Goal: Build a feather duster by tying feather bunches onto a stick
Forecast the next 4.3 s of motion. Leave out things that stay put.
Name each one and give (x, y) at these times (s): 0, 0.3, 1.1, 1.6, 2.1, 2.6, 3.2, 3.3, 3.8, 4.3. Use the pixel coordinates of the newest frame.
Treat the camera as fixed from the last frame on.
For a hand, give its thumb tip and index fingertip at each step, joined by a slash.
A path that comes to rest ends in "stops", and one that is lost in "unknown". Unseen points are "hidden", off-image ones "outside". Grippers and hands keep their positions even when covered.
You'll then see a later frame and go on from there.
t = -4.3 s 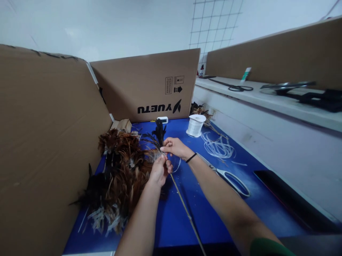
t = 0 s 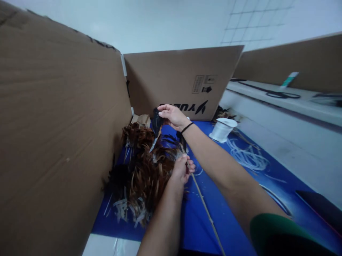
thin stick with feather head: (197, 185) (197, 185) (199, 189) (203, 190) (205, 190) (204, 186) (206, 189) (206, 189) (210, 190) (210, 187)
black feather bunch: (157, 125) (188, 130) (190, 137) (197, 127) (188, 128) (188, 130) (188, 133) (190, 133) (194, 132) (197, 128)
left hand: (188, 153)/(189, 158) (188, 153)/(189, 157) (191, 152)/(189, 157) (194, 152)/(194, 158) (198, 152)/(197, 158) (199, 153)/(198, 158) (201, 153)/(197, 160) (202, 153)/(199, 160) (204, 154)/(200, 158) (204, 148)/(200, 154)
right hand: (158, 114)/(159, 110) (189, 118)/(188, 112) (189, 151)/(194, 152) (189, 142)/(188, 142) (186, 146)/(191, 146) (188, 149)/(193, 148) (188, 149)/(195, 155) (188, 148)/(190, 156) (190, 147)/(186, 154) (193, 143)/(188, 149)

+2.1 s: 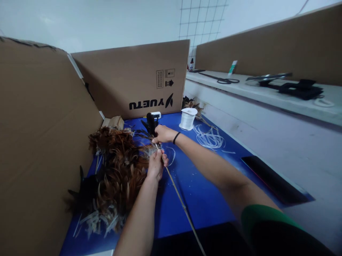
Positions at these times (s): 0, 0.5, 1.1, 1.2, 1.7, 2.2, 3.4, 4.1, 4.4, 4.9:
thin stick with feather head: (172, 179) (171, 176) (172, 179) (173, 178) (175, 178) (174, 176) (166, 176) (158, 184) (156, 186) (159, 181)
black feather bunch: (151, 125) (151, 127) (152, 130) (153, 130) (156, 128) (157, 124) (163, 121) hidden hidden hidden
short piece of white string: (174, 154) (174, 154) (174, 154) (174, 154) (174, 154) (174, 154) (174, 154) (173, 160) (179, 158) (200, 162)
left hand: (161, 147)/(163, 152) (162, 147)/(164, 152) (163, 147)/(164, 153) (164, 147)/(164, 153) (166, 147)/(164, 152) (165, 141)/(163, 148) (170, 137)/(165, 144) (154, 143)/(154, 148) (149, 143)/(149, 148) (157, 145)/(155, 149)
right hand: (153, 143)/(157, 142) (155, 145)/(159, 143) (155, 145)/(162, 150) (154, 144)/(158, 151) (156, 143)/(153, 150) (157, 138)/(153, 145) (163, 134)/(168, 137) (171, 151)/(172, 150) (175, 142)/(175, 144) (179, 146)/(179, 147)

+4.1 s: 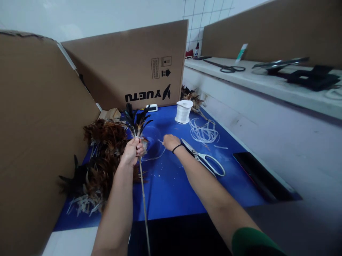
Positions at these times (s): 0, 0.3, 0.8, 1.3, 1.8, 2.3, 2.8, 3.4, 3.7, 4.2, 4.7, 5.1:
thin stick with feather head: (142, 174) (139, 176) (143, 171) (147, 171) (148, 173) (143, 170) (152, 165) (154, 162) stops
short piece of white string: (162, 153) (167, 151) (185, 155) (155, 137) (152, 135) (158, 131) (162, 133) (163, 133) (161, 133) (162, 132) (162, 133) (161, 130)
left hand: (141, 135)/(140, 141) (136, 135)/(136, 141) (143, 137)/(142, 142) (149, 138)/(149, 143) (150, 138)/(150, 143) (154, 132)/(153, 137) (161, 132)/(161, 137) (165, 130)/(163, 135) (165, 130)/(163, 135) (164, 132)/(163, 136) (163, 131)/(163, 136) (163, 129)/(162, 134)
right hand: (162, 144)/(163, 143) (165, 135)/(165, 137) (169, 140)/(168, 140) (162, 135)/(160, 137) (158, 135)/(157, 136) (165, 129)/(164, 130) (167, 131)/(166, 131) (166, 134)/(164, 132) (165, 133)/(163, 134) (170, 129)/(165, 128) (173, 130)/(168, 130) (199, 120)/(194, 121)

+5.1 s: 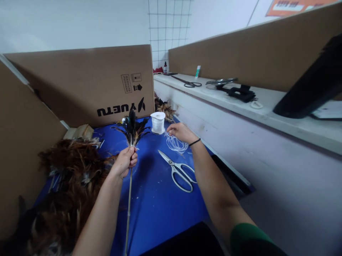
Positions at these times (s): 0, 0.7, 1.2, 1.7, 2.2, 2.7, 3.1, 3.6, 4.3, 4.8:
thin stick with feather head: (130, 183) (129, 180) (128, 179) (133, 179) (136, 181) (139, 177) (143, 172) (138, 170) (133, 175) (135, 181)
spool of white string: (158, 123) (158, 123) (154, 126) (146, 129) (146, 133) (149, 131) (154, 129) stops
left hand: (136, 146)/(136, 151) (134, 145)/(134, 151) (131, 143)/(132, 149) (131, 146)/(132, 149) (133, 149)/(135, 151) (132, 140)/(133, 142) (137, 139)/(138, 141) (130, 138)/(132, 141) (125, 144)/(127, 147) (127, 149)/(129, 151)
right hand: (171, 132)/(166, 133) (156, 129)/(164, 118) (152, 131)/(156, 121) (148, 138)/(146, 126) (147, 142)/(146, 129) (150, 139)/(149, 128) (152, 136)/(158, 125) (150, 143)/(147, 142) (146, 116)/(145, 117) (170, 112)/(171, 113)

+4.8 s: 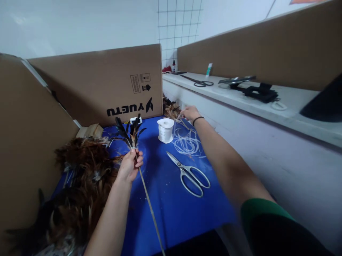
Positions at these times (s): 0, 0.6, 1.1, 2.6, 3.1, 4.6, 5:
thin stick with feather head: (143, 181) (141, 187) (134, 193) (136, 208) (137, 207) (97, 227) (109, 220)
left hand: (136, 149)/(138, 151) (139, 149)/(140, 152) (140, 151)/(140, 156) (152, 167)/(152, 174) (152, 168)/(150, 174) (127, 173)/(123, 182) (130, 170)/(130, 180)
right hand: (180, 112)/(180, 113) (183, 164)/(181, 165) (173, 202)/(169, 205) (150, 172)/(153, 177) (153, 169)/(151, 170) unknown

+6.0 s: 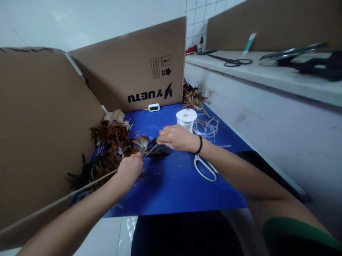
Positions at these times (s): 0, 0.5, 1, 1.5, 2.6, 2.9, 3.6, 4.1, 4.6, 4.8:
thin stick with feather head: (113, 173) (104, 168) (122, 142) (128, 178) (146, 174) (147, 173) (149, 173) (146, 175) (134, 168) (137, 169)
left hand: (137, 159)/(139, 160) (138, 165)/(139, 166) (152, 137)/(145, 145) (144, 138)/(141, 146) (154, 142)/(152, 149) (155, 142)/(155, 148) (158, 144)/(158, 149) (159, 147)/(158, 153) (153, 161)/(151, 161) (157, 172)/(153, 173)
right hand: (159, 143)/(161, 143) (148, 140)/(147, 142) unknown

